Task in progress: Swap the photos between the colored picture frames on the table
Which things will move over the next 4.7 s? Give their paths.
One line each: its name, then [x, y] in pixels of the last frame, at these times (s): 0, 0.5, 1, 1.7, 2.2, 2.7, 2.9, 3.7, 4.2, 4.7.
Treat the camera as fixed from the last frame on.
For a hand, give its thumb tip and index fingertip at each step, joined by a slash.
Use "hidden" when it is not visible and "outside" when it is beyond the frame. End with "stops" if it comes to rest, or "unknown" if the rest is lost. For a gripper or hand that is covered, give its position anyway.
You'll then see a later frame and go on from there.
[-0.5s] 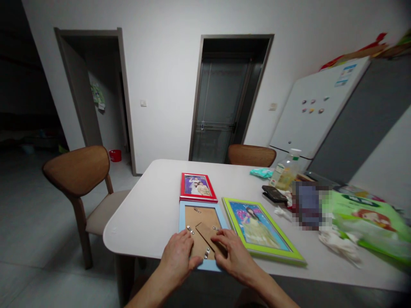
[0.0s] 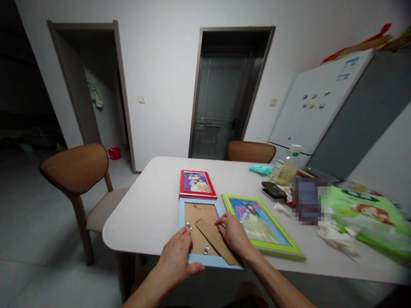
light blue picture frame: [205, 229] [205, 229] [204, 231] [202, 229] [203, 228] [201, 228] [201, 230] [203, 231] [201, 231] [213, 203]
brown backing board with stand: [205, 228] [205, 228] [204, 229] [203, 227] [203, 227] [202, 229] [201, 229] [202, 230] [200, 230] [209, 200]
left hand: [201, 273]/[196, 242] [201, 270]/[195, 234] [202, 272]/[196, 237] [201, 272]/[195, 249] [200, 273]/[194, 250] [201, 273]/[195, 241] [200, 272]/[194, 239] [217, 280]/[216, 251] [217, 278]/[216, 245] [219, 224]/[216, 224]
right hand: [219, 223]/[215, 225] [219, 221]/[215, 222] [215, 228]/[211, 228] [200, 238]/[194, 238] [189, 232]/[191, 239] [196, 204]/[197, 207] [196, 203]/[198, 205] [199, 205]/[200, 209] [197, 202]/[197, 203] [219, 210]/[212, 211]

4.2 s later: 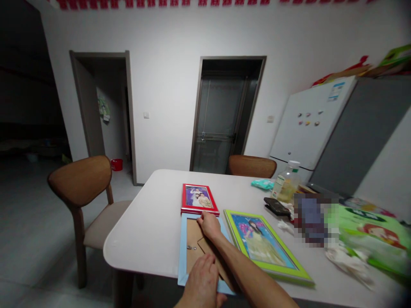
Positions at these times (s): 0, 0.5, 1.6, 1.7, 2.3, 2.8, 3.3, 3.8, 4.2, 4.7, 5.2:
light blue picture frame: [204, 248] [215, 219] [261, 236] [264, 236] stops
brown backing board with stand: [203, 247] [211, 215] hidden hidden hidden hidden hidden hidden hidden hidden hidden
red picture frame: [199, 198] [199, 198] [199, 198] [199, 198] [198, 211] [209, 229] [204, 247] [203, 247] stops
purple wedding photo with cream back: [199, 198] [199, 198] [199, 198] [199, 198] [198, 209] hidden hidden hidden hidden hidden hidden
brown backing board with stand: hidden hidden hidden hidden hidden [210, 228] [204, 246] [203, 245] stops
left hand: [222, 303]/[220, 265] [221, 241]/[219, 241] [236, 254]/[227, 233] [220, 240]/[212, 225] [190, 218]/[191, 218] [211, 260]/[217, 241] [223, 295]/[229, 282] [196, 293]/[195, 271] [198, 292]/[194, 264] [198, 293]/[193, 272] [197, 292]/[195, 265]
right hand: [199, 217]/[200, 219] [221, 226]/[214, 228] [261, 221]/[259, 213] [235, 217]/[232, 208] [200, 231]/[197, 228] [232, 214]/[224, 204] [221, 245]/[213, 230] [220, 245]/[214, 235] [217, 238]/[212, 236] [207, 272]/[198, 271] [190, 241]/[187, 242]

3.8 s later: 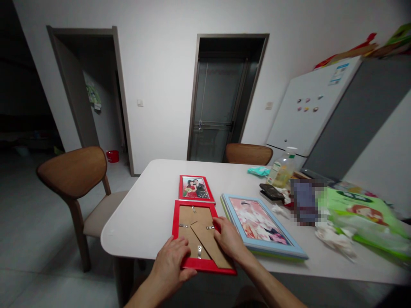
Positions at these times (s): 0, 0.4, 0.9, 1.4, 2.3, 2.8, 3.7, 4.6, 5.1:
purple wedding photo with cream back: hidden hidden hidden hidden hidden hidden [199, 232] [185, 207] [175, 230]
brown backing board with stand: [200, 231] [199, 231] [198, 231] [197, 230] [198, 233] [198, 232] [153, 225] [149, 227] [149, 227]
left hand: [193, 275]/[192, 255] [195, 274]/[191, 249] [195, 275]/[190, 256] [194, 274]/[192, 250] [194, 275]/[190, 247] [192, 276]/[189, 243] [140, 228]/[140, 218] [182, 230]/[185, 207] [157, 240]/[158, 225]
right hand: [217, 230]/[211, 221] [214, 224]/[209, 222] [204, 256]/[195, 255] [187, 228]/[184, 229] [195, 215]/[192, 208] [204, 237]/[198, 225] [217, 230]/[213, 218] [212, 217]/[214, 200] [217, 224]/[214, 216]

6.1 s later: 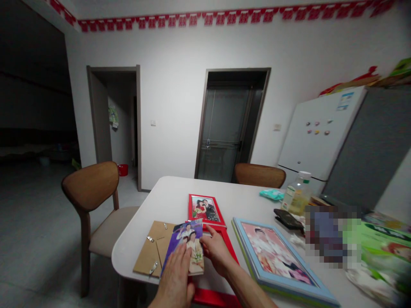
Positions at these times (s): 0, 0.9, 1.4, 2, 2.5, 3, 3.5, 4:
purple wedding photo with cream back: [187, 246] [215, 256] [213, 258] [211, 260] [211, 260] hidden hidden hidden
brown backing board with stand: [159, 247] [159, 247] [159, 247] [161, 251] [165, 245] [209, 260] stops
left hand: [188, 283]/[191, 251] [194, 275]/[194, 252] [207, 300]/[207, 273] [163, 290]/[166, 256] [153, 273]/[156, 252] [206, 297]/[204, 274] [201, 282]/[205, 278] outside/[202, 281]
right hand: [196, 237]/[199, 224] [228, 244]/[218, 231] [221, 244]/[219, 242] [200, 247]/[198, 240] [175, 269]/[170, 247] [232, 288]/[220, 273] [227, 285]/[217, 269] [222, 283]/[214, 274]

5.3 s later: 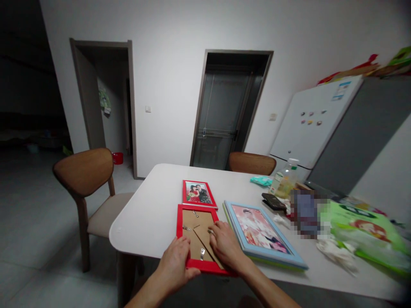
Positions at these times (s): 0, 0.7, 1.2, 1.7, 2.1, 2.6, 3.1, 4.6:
red picture frame: [202, 235] [201, 234] [201, 235] [201, 236] [202, 236] [198, 226] [227, 212] [262, 228]
brown backing board with stand: [201, 234] [201, 234] [200, 234] [200, 235] [202, 235] [198, 225] hidden hidden
left hand: [198, 276]/[192, 245] [198, 275]/[193, 243] [198, 276]/[191, 243] [198, 275]/[191, 241] [203, 284]/[200, 249] [195, 258]/[196, 244] [234, 236]/[226, 220] [190, 226]/[190, 210]
right hand: [212, 233]/[207, 231] [187, 227]/[186, 232] [195, 214]/[195, 217] [196, 210]/[199, 212] [201, 209]/[199, 212] [220, 210]/[216, 208] [230, 223]/[223, 218] [203, 220]/[196, 215]

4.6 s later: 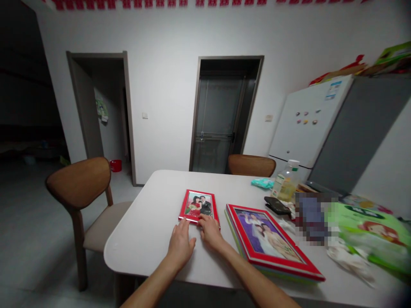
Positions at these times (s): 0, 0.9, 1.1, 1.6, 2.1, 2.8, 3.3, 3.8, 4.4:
small red frame with couple photo: [199, 206] [199, 230] [193, 210] [187, 235] [191, 237] stops
left hand: [191, 240]/[190, 221] [208, 262]/[209, 248] [184, 233]/[181, 212] [169, 256]/[165, 239] [174, 267]/[171, 248] [180, 274]/[183, 251] [181, 273]/[182, 248] stops
right hand: [204, 231]/[197, 226] [225, 227]/[224, 216] [211, 230]/[209, 219] [197, 248]/[192, 238] [200, 254]/[196, 242] [198, 237]/[194, 232] [207, 231]/[205, 231] [177, 229]/[177, 233] [190, 217]/[189, 217]

